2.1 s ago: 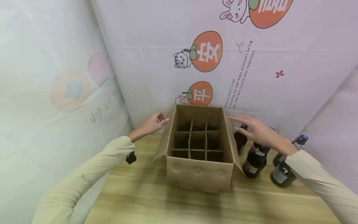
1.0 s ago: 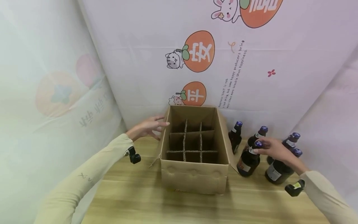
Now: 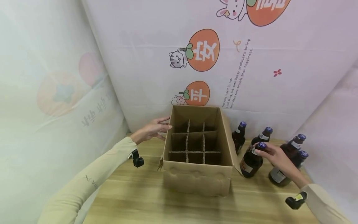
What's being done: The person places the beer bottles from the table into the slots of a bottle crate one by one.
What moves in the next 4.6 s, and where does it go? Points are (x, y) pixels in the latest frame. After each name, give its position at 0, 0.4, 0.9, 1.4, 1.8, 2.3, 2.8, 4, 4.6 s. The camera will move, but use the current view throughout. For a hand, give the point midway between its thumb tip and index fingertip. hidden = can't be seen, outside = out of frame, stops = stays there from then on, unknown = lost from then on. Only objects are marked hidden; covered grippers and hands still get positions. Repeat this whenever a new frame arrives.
brown beer bottle with blue cap: (252, 161) (251, 160) (250, 157) (248, 157) (247, 156) (252, 149) (253, 137) (225, 102) (210, 108)
right hand: (261, 147) (260, 146) (259, 143) (257, 143) (255, 142) (263, 131) (266, 118) (237, 78) (216, 84)

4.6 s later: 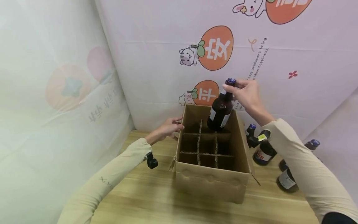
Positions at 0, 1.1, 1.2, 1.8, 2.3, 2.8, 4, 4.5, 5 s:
brown beer bottle with blue cap: (222, 108) (197, 112) (197, 113) (194, 120) (192, 126) stops
right hand: (228, 84) (199, 93) (199, 92) (196, 106) (195, 123) (194, 125) (200, 116) (210, 114) (217, 113)

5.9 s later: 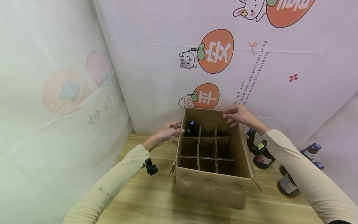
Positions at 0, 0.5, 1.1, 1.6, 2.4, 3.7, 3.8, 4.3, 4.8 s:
right hand: (227, 115) (234, 115) (246, 115) (251, 123) (252, 133) (255, 136) (255, 137) (256, 134) (259, 133)

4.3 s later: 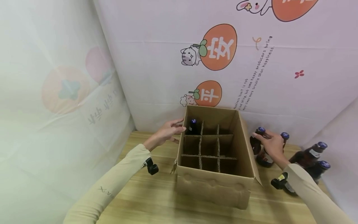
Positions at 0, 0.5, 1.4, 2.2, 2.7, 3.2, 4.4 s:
brown beer bottle with blue cap: (256, 142) (258, 141) (264, 137) (269, 127) (271, 116) (261, 108) (249, 99)
right hand: (260, 133) (263, 131) (274, 122) (281, 108) (282, 95) (271, 87) (259, 76)

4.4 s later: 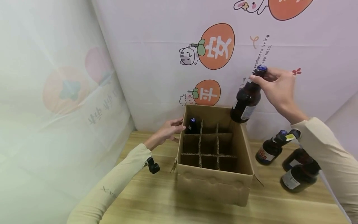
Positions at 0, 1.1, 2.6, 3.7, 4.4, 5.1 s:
brown beer bottle with blue cap: (247, 98) (217, 107) (211, 127) stops
right hand: (256, 75) (221, 87) (216, 122) (211, 116) (216, 113) (225, 113)

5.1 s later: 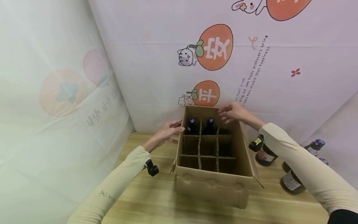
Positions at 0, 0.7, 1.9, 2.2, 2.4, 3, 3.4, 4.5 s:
brown beer bottle with blue cap: (268, 153) (268, 153) (268, 153) (268, 153) (268, 153) (265, 146) (263, 144) (261, 142)
right hand: (224, 114) (237, 111) (264, 125) (271, 129) unknown

